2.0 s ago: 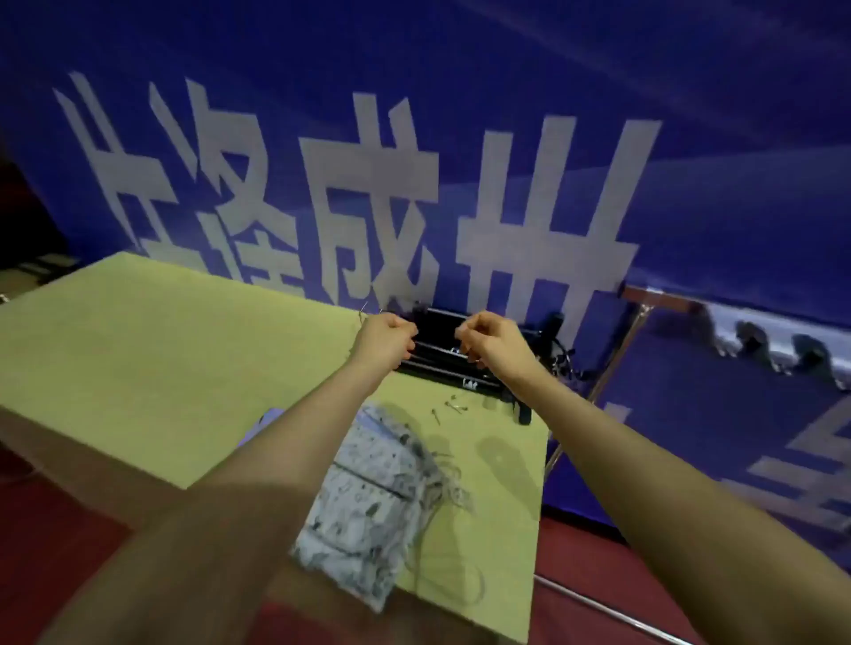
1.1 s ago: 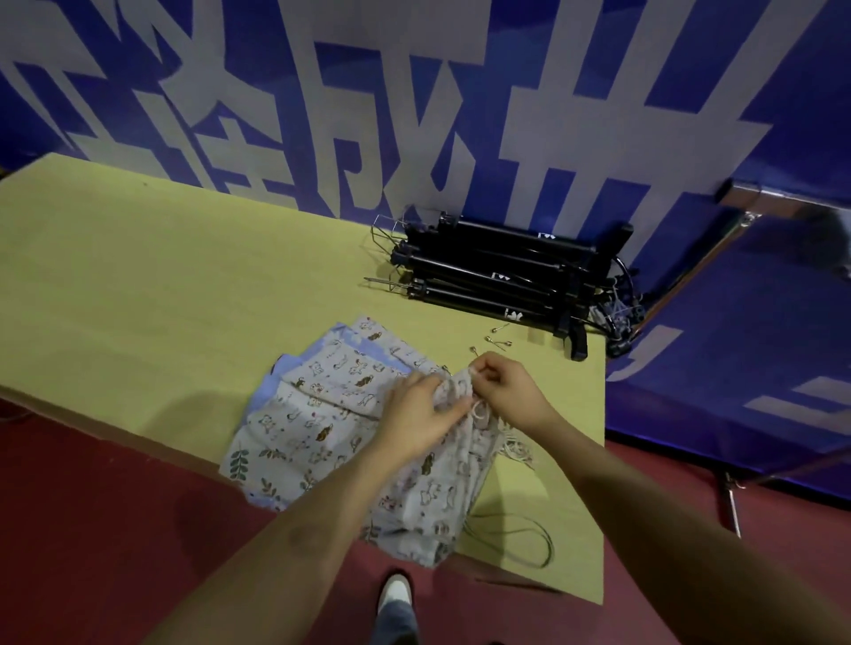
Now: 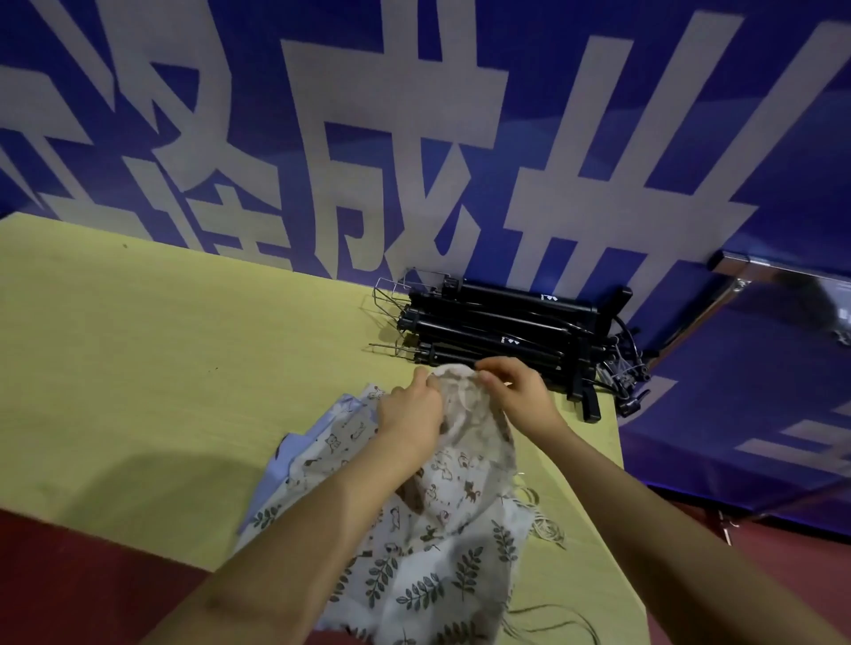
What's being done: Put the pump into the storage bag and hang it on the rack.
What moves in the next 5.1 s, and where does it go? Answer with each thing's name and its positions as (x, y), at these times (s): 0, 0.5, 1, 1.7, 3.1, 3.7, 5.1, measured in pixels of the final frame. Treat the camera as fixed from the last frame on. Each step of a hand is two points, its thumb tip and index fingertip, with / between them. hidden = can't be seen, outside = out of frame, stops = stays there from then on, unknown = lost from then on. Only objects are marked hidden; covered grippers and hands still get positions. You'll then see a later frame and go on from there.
animal-print drawstring bag: (459, 459) (468, 450) (483, 458) (440, 414) (453, 365) (455, 374) (438, 457)
black hand pump: (508, 317) (508, 317) (508, 317) (508, 317) (524, 316) (531, 282) (545, 378)
left hand: (413, 417)/(425, 380) (419, 405)/(431, 377) (439, 414)/(454, 375) (421, 358)/(434, 307) (417, 332)/(416, 306) (422, 332)/(422, 286) (434, 424)/(451, 330)
right hand: (482, 371)/(474, 366) (510, 473)/(507, 461) (531, 447)/(529, 451) (445, 380)/(445, 381) (485, 321)/(495, 306) (513, 291)/(518, 260) (522, 377)/(499, 352)

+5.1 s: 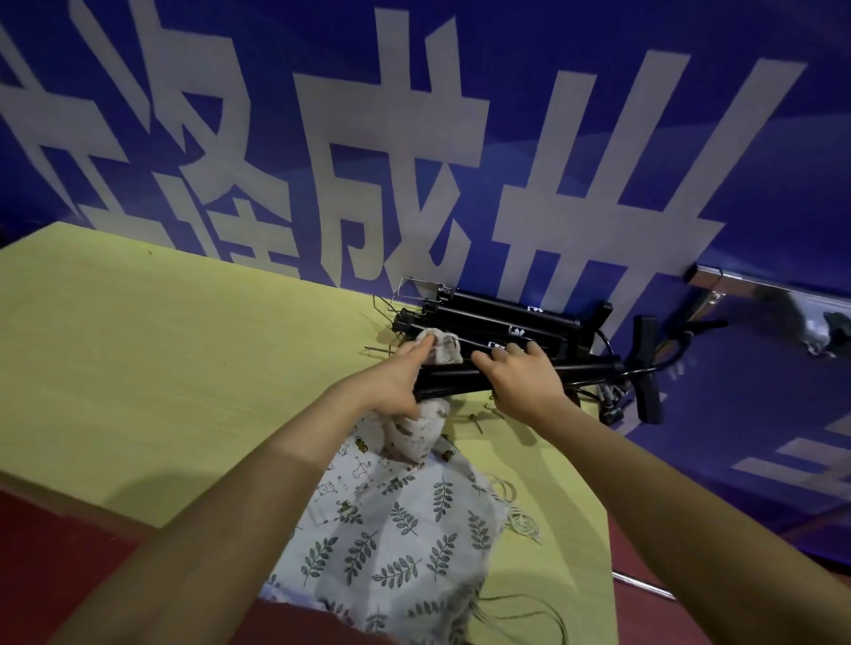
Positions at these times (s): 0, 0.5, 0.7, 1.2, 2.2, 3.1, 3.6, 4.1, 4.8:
animal-print drawstring bag: (406, 432) (417, 420) (418, 416) (414, 412) (437, 390) (408, 384) (412, 379) (389, 354) (453, 375)
black hand pump: (519, 375) (521, 330) (500, 304) (464, 254) (479, 249) (426, 304) (416, 292) (399, 241) (382, 248)
left hand: (413, 413)/(433, 328) (450, 360)/(433, 322) (438, 349)/(419, 318) (431, 341)/(411, 324) (436, 336)/(427, 300) (391, 283)/(403, 205) (405, 271)/(420, 250) (426, 236)/(416, 222) (451, 200)/(464, 230)
right hand: (499, 375)/(478, 351) (484, 343)/(468, 322) (477, 334)/(473, 319) (446, 340)/(435, 320) (457, 282)/(456, 267) (433, 320)/(436, 306) (469, 272)/(449, 238) (434, 151)/(450, 191) (435, 93)/(424, 144)

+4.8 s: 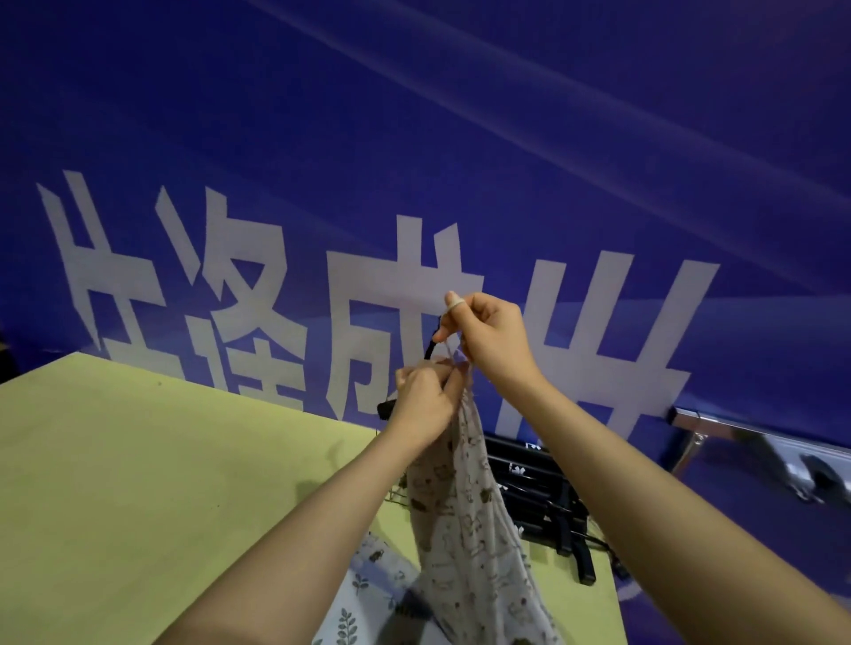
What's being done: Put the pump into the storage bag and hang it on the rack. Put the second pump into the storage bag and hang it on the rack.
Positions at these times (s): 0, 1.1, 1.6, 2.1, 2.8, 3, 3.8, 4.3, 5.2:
animal-print drawstring bag: (472, 532) (437, 536) (489, 515) (675, 637) outside outside (719, 632) stops
leaf-print drawstring bag: (366, 614) (366, 614) (366, 614) (366, 614) (366, 614) (366, 614) (366, 614) (366, 614) outside
black hand pump: (406, 406) (425, 395) (468, 381) (710, 596) outside outside (723, 582) stops
left hand: (461, 362)/(472, 387) (473, 400)/(450, 411) (554, 398)/(502, 380) (788, 487)/(702, 481) outside (843, 544)/outside (773, 516)/(781, 523) (719, 542)/(728, 551) outside/(469, 626)
right hand: (451, 291)/(442, 324) (527, 303)/(535, 337) (614, 280)/(626, 318) outside outside outside (814, 516)/(813, 523) (771, 542)/(769, 548) outside

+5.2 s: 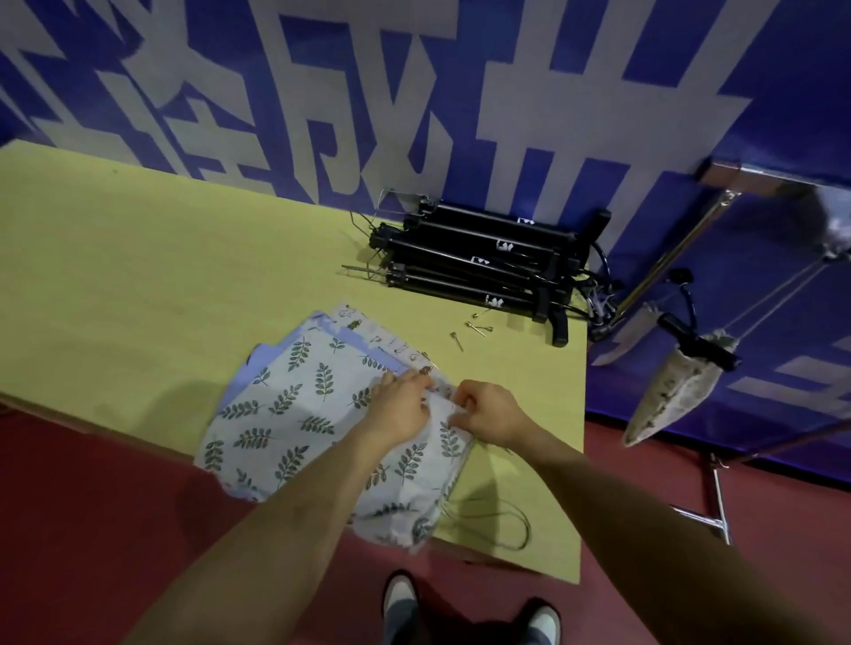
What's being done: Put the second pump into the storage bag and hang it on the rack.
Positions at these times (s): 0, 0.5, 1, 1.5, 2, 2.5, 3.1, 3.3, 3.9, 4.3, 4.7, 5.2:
leaf-print drawstring bag: (326, 426) (365, 418) (321, 391) (364, 389) (394, 364) (403, 347) (386, 363) (370, 363) (343, 357) (375, 322) (389, 299) (382, 294)
metal inflation needle: (456, 340) hidden hidden hidden hidden (453, 326) (424, 303) (423, 286) hidden hidden hidden hidden
left hand: (424, 397)/(434, 376) (395, 309)/(401, 310) (444, 328)/(426, 308) (385, 333)/(413, 307) (384, 309)/(394, 264) (397, 309)/(408, 269) (393, 316)/(407, 257) (380, 302)/(392, 243) (363, 292)/(366, 226) (397, 266)/(392, 220) (390, 254)/(391, 227) (376, 254)/(379, 223)
right hand: (449, 416)/(455, 408) (433, 350)/(438, 341) (442, 311)/(441, 316) (456, 300)/(456, 302) (470, 331)/(471, 330) (452, 333)/(456, 324) (428, 298)/(429, 300) (426, 287)/(428, 290) (389, 293)/(394, 280) (450, 265)/(454, 249) (450, 273)/(459, 240) (451, 259)/(458, 224)

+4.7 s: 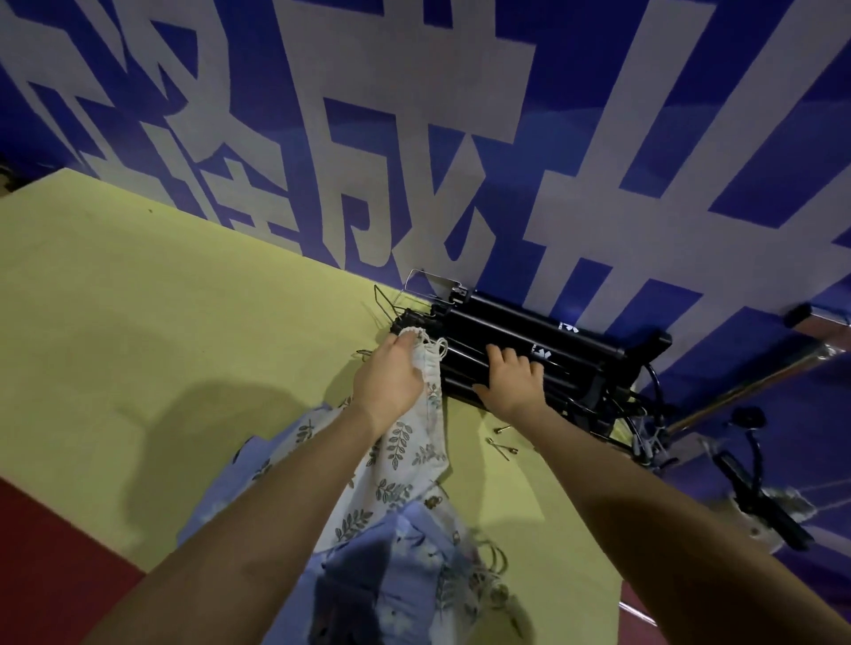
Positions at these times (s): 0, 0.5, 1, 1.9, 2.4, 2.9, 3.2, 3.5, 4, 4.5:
leaf-print drawstring bag: (396, 459) (390, 452) (386, 472) (373, 515) (383, 489) (385, 485) (394, 480) (404, 482) (405, 490) (390, 475)
black hand pump: (503, 374) (505, 362) (530, 403) (545, 430) (519, 337) (468, 284) (457, 280) (483, 300) (459, 344) (431, 330)
left hand: (408, 365)/(414, 329) (393, 362)/(402, 323) (397, 394)/(400, 326) (449, 475)/(458, 371) (466, 402)/(448, 375) (435, 382)/(416, 366) (436, 375)/(419, 361) (448, 373)/(432, 344) (399, 404)/(409, 343) (398, 324)/(404, 214)
right hand: (475, 381)/(491, 342) (479, 369)/(491, 329) (515, 424)/(534, 383) (532, 473)/(500, 418) (508, 422)/(518, 386) (469, 376)/(458, 382) (503, 331)/(490, 361) (472, 303)/(484, 268) (434, 347)/(456, 309) (407, 358)/(438, 316)

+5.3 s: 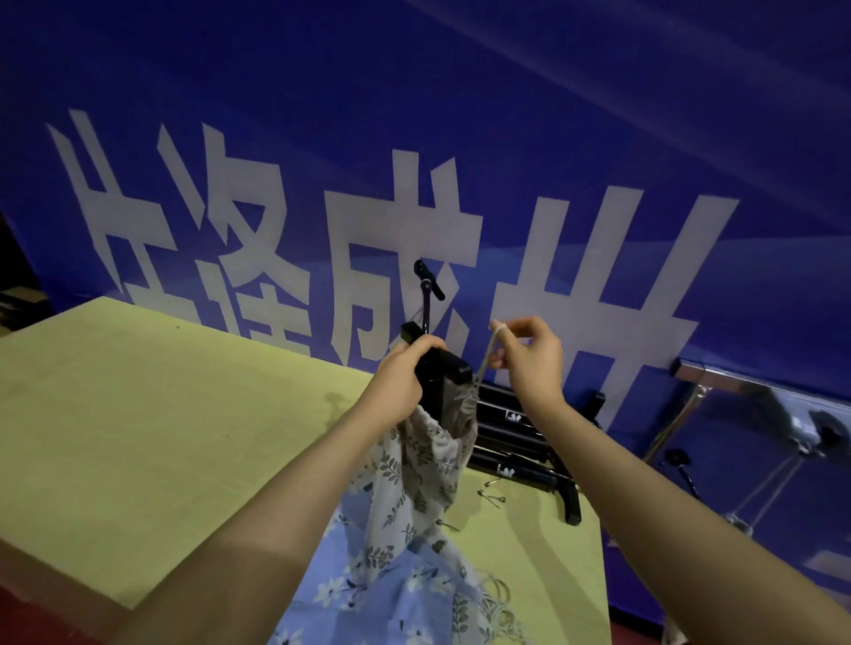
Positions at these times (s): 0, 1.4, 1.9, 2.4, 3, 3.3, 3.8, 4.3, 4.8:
leaf-print drawstring bag: (415, 479) (395, 474) (416, 487) (705, 598) outside outside outside outside outside
black hand pump: (436, 379) (434, 345) (445, 341) (653, 385) outside outside outside outside outside
left hand: (408, 374)/(446, 351) (461, 354)/(444, 363) (481, 327)/(458, 339) (695, 342)/(636, 347) outside/(807, 543) outside/(826, 581) outside outside (833, 501)/(835, 500)
right hand: (497, 319)/(498, 329) (504, 210)/(467, 246) (551, 177)/(505, 208) outside outside outside outside outside outside

